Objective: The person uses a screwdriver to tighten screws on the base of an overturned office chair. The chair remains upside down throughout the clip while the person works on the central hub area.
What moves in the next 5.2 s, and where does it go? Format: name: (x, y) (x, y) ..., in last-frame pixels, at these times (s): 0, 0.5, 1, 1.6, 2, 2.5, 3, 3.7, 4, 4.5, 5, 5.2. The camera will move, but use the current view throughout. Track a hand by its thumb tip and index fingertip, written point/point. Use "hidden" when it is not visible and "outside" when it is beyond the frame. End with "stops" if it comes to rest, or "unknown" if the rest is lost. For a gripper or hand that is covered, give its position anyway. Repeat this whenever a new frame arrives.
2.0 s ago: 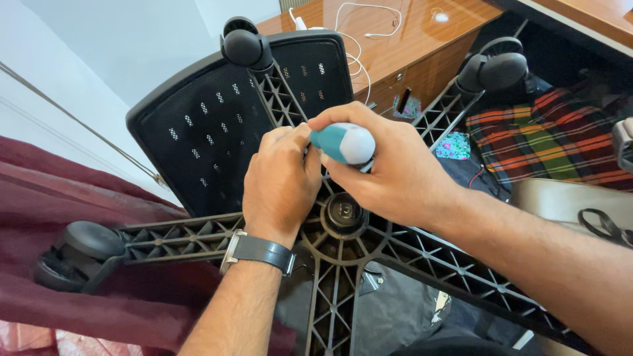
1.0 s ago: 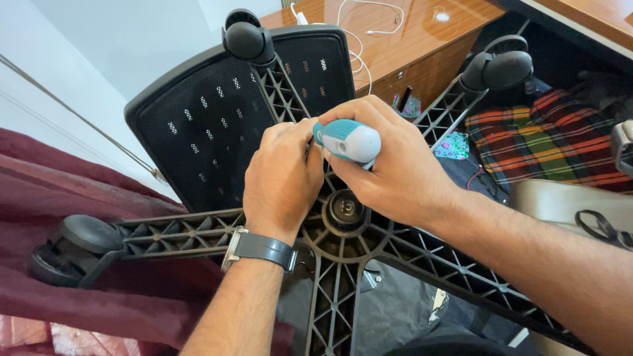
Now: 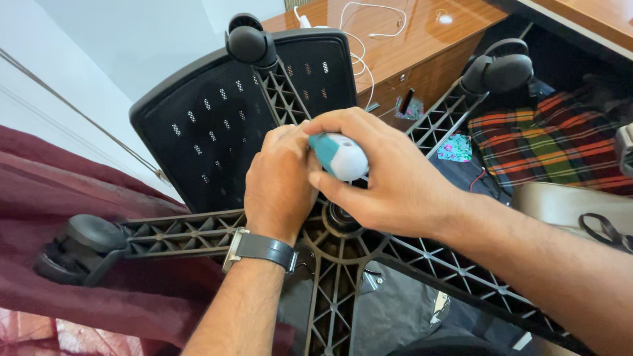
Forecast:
teal and white screwdriver: (336, 155) (336, 164) (338, 158) (342, 156) (346, 159) (333, 159) (333, 150) (340, 151) (337, 148) (338, 149) (341, 137) (346, 143)
left hand: (315, 148)/(316, 134) (315, 152)/(315, 130) (321, 150)/(322, 129) (317, 145)/(315, 119) (319, 145)/(319, 125) (313, 150)/(318, 126) (308, 151)/(314, 129) (315, 147)/(319, 130) (315, 153)/(320, 123) (315, 148)/(318, 130) (316, 144)/(317, 125) (314, 152)/(318, 124)
right hand: (321, 177)/(316, 134) (319, 185)/(317, 136) (320, 175)/(321, 132) (321, 172)/(334, 128) (308, 174)/(325, 133) (314, 185)/(321, 129) (319, 177)/(320, 126) (320, 177)/(324, 119) (316, 173)/(329, 121) (322, 172)/(317, 123) (323, 163)/(330, 116) (323, 166)/(328, 119)

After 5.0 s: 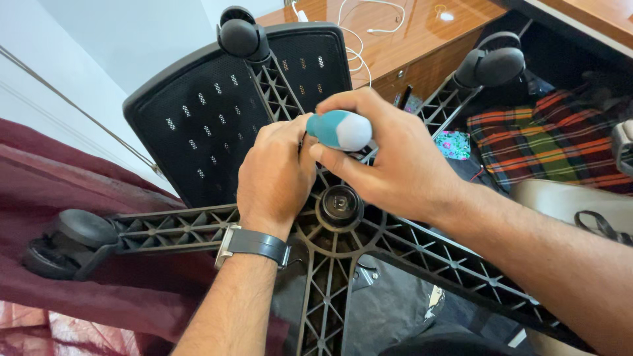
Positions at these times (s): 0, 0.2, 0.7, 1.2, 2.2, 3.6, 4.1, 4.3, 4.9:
teal and white screwdriver: (338, 130) (344, 135) (339, 141) (337, 141) (346, 131) (324, 127) (328, 141) (340, 143) (339, 103)
left hand: (314, 137)/(315, 118) (312, 145)/(316, 117) (312, 135)/(313, 121) (312, 136)/(315, 123) (313, 145)/(321, 119) (316, 149)/(311, 118) (313, 141)/(312, 117) (310, 149)/(308, 113) (307, 120)/(301, 96)
right hand: (320, 155)/(328, 108) (321, 158)/(326, 111) (319, 168)/(323, 115) (313, 165)/(317, 123) (307, 154)/(329, 101) (309, 157)/(333, 98) (309, 170)/(315, 105) (306, 161)/(327, 114) (318, 138)/(334, 87)

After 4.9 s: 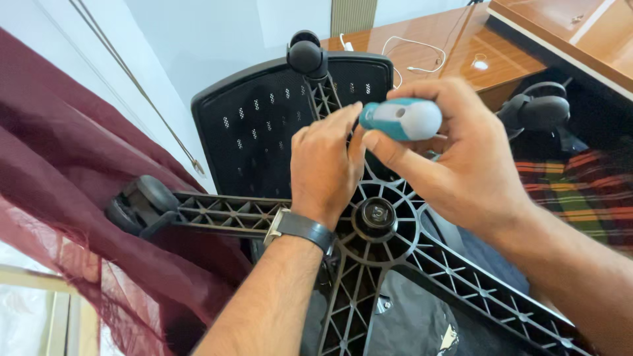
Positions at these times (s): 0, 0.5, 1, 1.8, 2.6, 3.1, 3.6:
teal and white screwdriver: (398, 119) (380, 115) (373, 123) (365, 107) (375, 149) (373, 115) (383, 138)
left hand: (361, 131)/(359, 110) (356, 130)/(350, 115) (348, 133)/(353, 110) (358, 136)/(348, 118) (359, 133)/(356, 117) (357, 138)/(354, 125) (354, 144)/(349, 130)
right hand: (380, 144)/(399, 103) (367, 134)/(387, 98) (365, 137)/(389, 106) (351, 125)/(372, 86) (364, 167)/(365, 123) (354, 135)/(367, 105) (368, 170)/(362, 115)

